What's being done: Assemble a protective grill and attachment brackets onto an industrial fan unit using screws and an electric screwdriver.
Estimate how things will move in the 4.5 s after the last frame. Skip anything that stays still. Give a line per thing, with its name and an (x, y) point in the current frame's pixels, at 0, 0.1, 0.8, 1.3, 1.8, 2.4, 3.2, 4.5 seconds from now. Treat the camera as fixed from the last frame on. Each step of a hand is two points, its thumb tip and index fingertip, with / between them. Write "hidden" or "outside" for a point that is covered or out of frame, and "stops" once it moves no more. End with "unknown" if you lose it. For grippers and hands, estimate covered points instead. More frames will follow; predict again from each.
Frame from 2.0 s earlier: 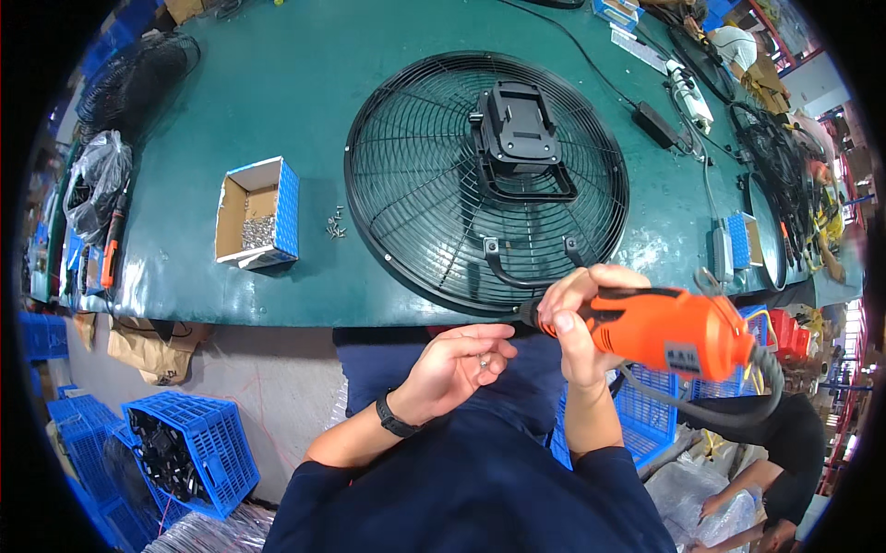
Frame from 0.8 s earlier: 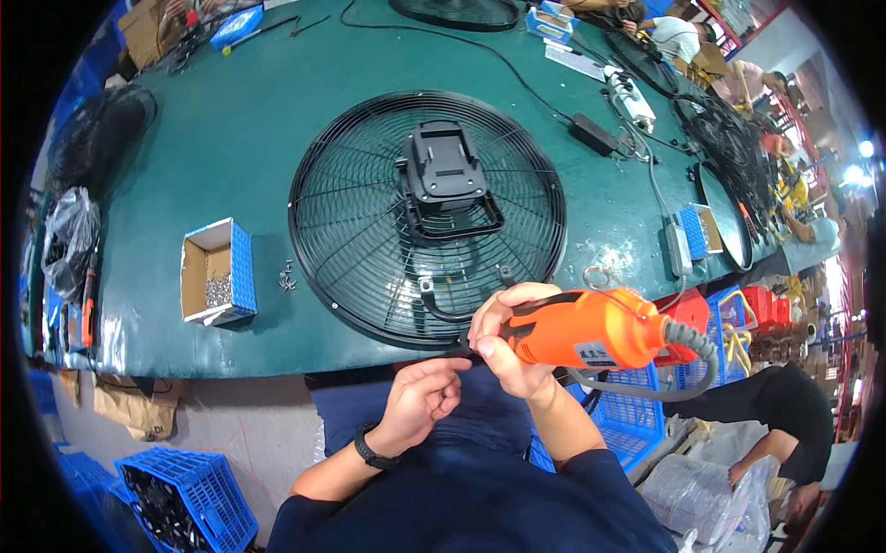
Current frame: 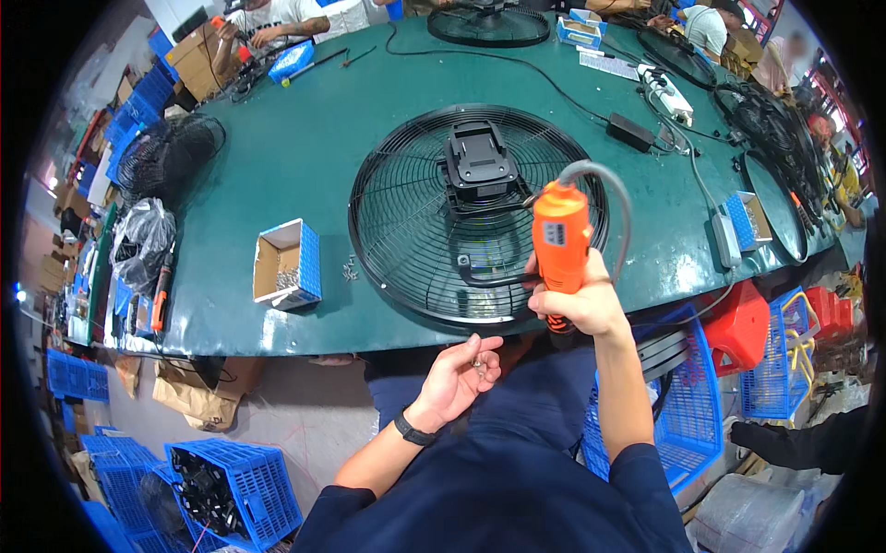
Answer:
orange electric screwdriver: (561, 256) (588, 224) (627, 110) (609, 197) (575, 280) (635, 323) (611, 350) (583, 342)
black fan unit with wire grill: (478, 218) (473, 215) (472, 159) (466, 213) (478, 225) stops
small bunch of silver screws: (479, 366) (470, 350) hidden hidden hidden hidden hidden hidden
left hand: (471, 336)/(500, 342) (456, 325)/(487, 327) (413, 182)/(472, 227) (433, 291)/(465, 323) (495, 369)/(492, 383) (539, 476)/(565, 439) (498, 355)/(489, 337) (503, 345)/(490, 341)
right hand: (537, 298)/(534, 269) (551, 281)/(544, 247) (617, 77)/(588, 68) (577, 253)/(557, 212) (544, 324)/(544, 288) (599, 358)/(607, 286) (686, 429)/(604, 299) (648, 413)/(577, 285)

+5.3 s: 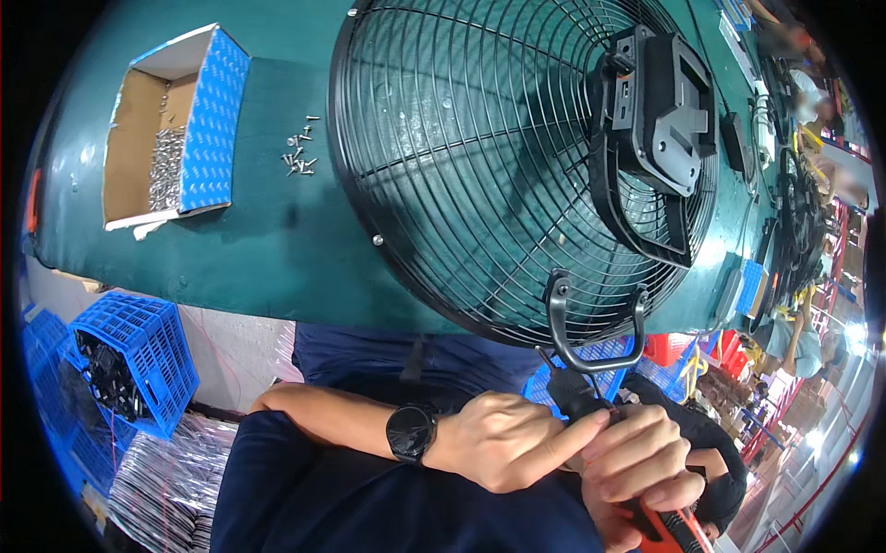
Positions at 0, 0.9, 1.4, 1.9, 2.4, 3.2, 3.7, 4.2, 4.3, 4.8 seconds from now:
orange electric screwdriver: (640, 484) (658, 468) (697, 456) (693, 459) (653, 367) (828, 414) (824, 424) (665, 364) (689, 389) (709, 422)
black fan unit with wire grill: (533, 145) (533, 145) (533, 145) (533, 145) (559, 129) (660, 90) (644, 84) (560, 125) stops
left hand: (550, 441)/(594, 413) (563, 421)/(590, 394) (575, 391)/(599, 359) (469, 351)/(474, 328) (488, 316)/(499, 311) (741, 388)/(641, 399) (727, 406)/(584, 416) (476, 290)/(484, 304) (442, 288)/(459, 292) (151, 71)/(178, 54)
right hand: outside/(670, 502) (617, 523)/(645, 497) (642, 499)/(682, 452) (694, 491)/(710, 432) (626, 391)/(628, 328) unknown

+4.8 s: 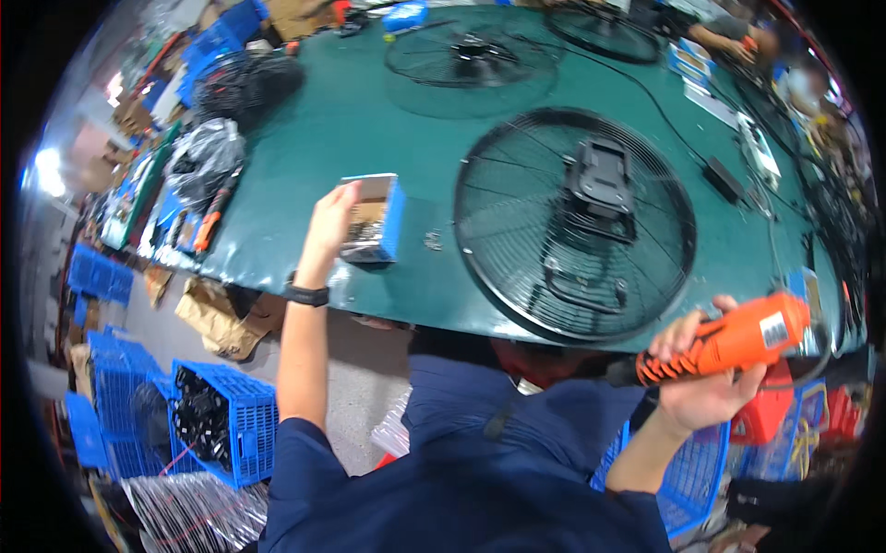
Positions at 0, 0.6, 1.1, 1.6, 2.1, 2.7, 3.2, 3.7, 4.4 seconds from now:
orange electric screwdriver: (720, 346) (683, 397) (674, 376) (703, 378) (729, 401) (736, 332) (742, 313) (740, 301) (749, 339)
left hand: (354, 186)/(362, 184) (475, 271)/(454, 217) (554, 344)/(543, 276) (553, 348)/(551, 335) (537, 322)/(539, 323) (512, 341)/(518, 338) (375, 348)/(368, 340) (434, 253)/(435, 245) (468, 298)/(466, 296)
right hand: (767, 367)/(722, 290) (710, 480)/(689, 352) (715, 455)/(693, 332) (742, 449)/(723, 338) (728, 460)/(728, 356) (747, 372)/(729, 294) (767, 334)/(740, 281) (762, 312)/(736, 272) (777, 359)/(760, 306)

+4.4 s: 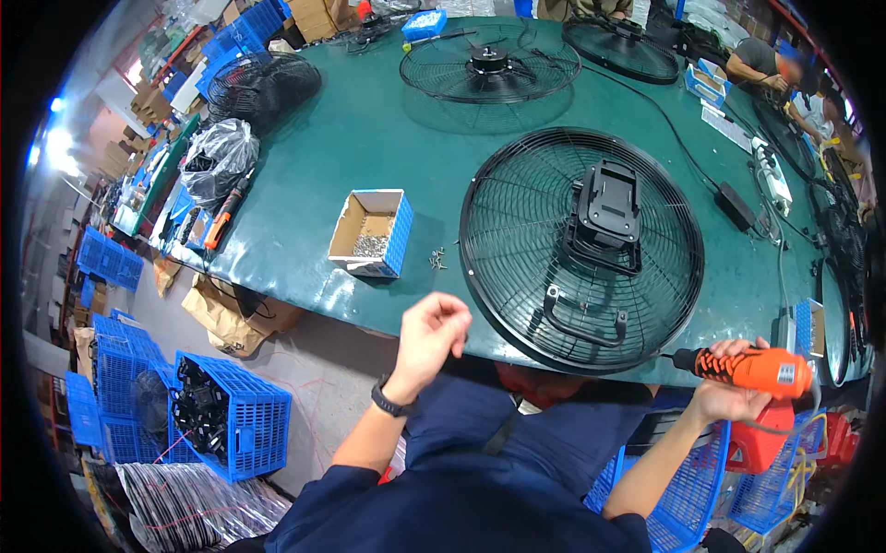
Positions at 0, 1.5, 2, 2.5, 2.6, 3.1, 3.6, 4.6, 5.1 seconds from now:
orange electric screwdriver: (748, 371) (663, 458) (636, 444) (618, 416) (618, 408) (628, 381) (603, 407) (596, 377) (613, 404)
small silver screw: hidden (556, 398) (561, 365) (532, 333) (533, 332) hidden hidden (526, 330) (545, 343)
left hand: (466, 317)/(465, 315) (547, 391)/(561, 395) (559, 366)/(567, 381) (554, 376)/(567, 385) (558, 394)/(567, 396) (542, 373)/(541, 314) (579, 447)/(615, 405) (678, 442)/(698, 353) (703, 482)/(725, 415)
right hand: (774, 391)/(761, 337) (679, 527)/(688, 426) (627, 511)/(657, 409) (598, 486)/(626, 379) (594, 479)/(620, 374) (615, 450)/(626, 364) (555, 461)/(580, 377) (573, 427)/(565, 384) (594, 406)/(576, 390)

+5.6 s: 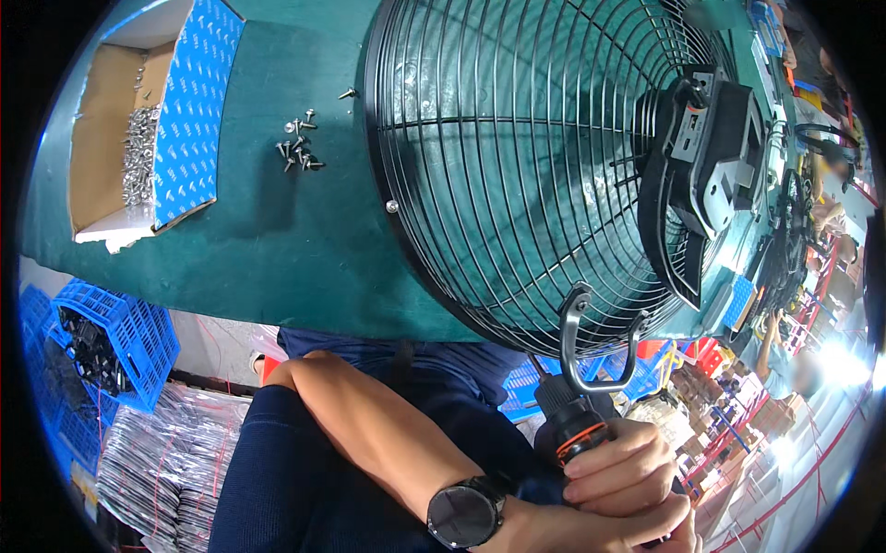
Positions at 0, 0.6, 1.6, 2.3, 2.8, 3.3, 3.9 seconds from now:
orange electric screwdriver: (609, 484) (626, 531) (725, 324) (726, 335) stops
black fan unit with wire grill: (568, 155) (568, 155) (568, 155) (600, 151) (599, 155) stops
left hand: outside/(692, 551) (554, 505)/(610, 487) (513, 343)/(547, 306) (490, 193)/(488, 129) (470, 185)/(508, 27) (248, 5)/outside (181, 85)/(179, 67)
right hand: (593, 479)/(594, 455) (578, 529)/(613, 500) (720, 303)/(732, 300) (726, 312)/(737, 308) stops

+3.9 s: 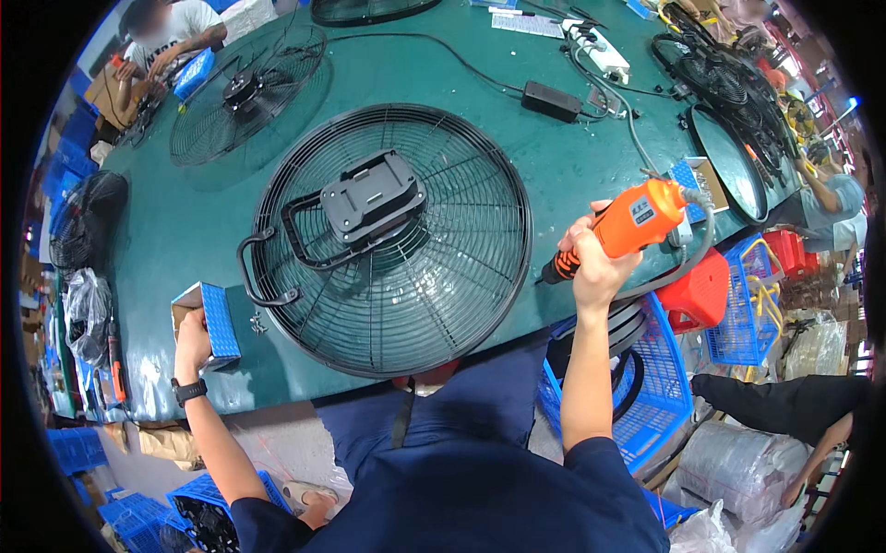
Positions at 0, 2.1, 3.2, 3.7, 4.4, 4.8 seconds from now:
orange electric screwdriver: (619, 228) (560, 471) (542, 452) (518, 430) (542, 400) (503, 438)
small silver screw: hidden (459, 395) (467, 364) (440, 359) (430, 361) (430, 361)
left hand: (218, 324)/(214, 317) (432, 387)/(448, 396) (455, 369)/(469, 373) (441, 375)/(464, 375) (389, 408)/(407, 391) (317, 384)/(328, 369)
right hand: (580, 227)/(596, 208) (531, 499)/(572, 468) (505, 462)/(539, 444) (483, 443)/(510, 424) (527, 414)/(554, 362) (480, 451)/(498, 408)

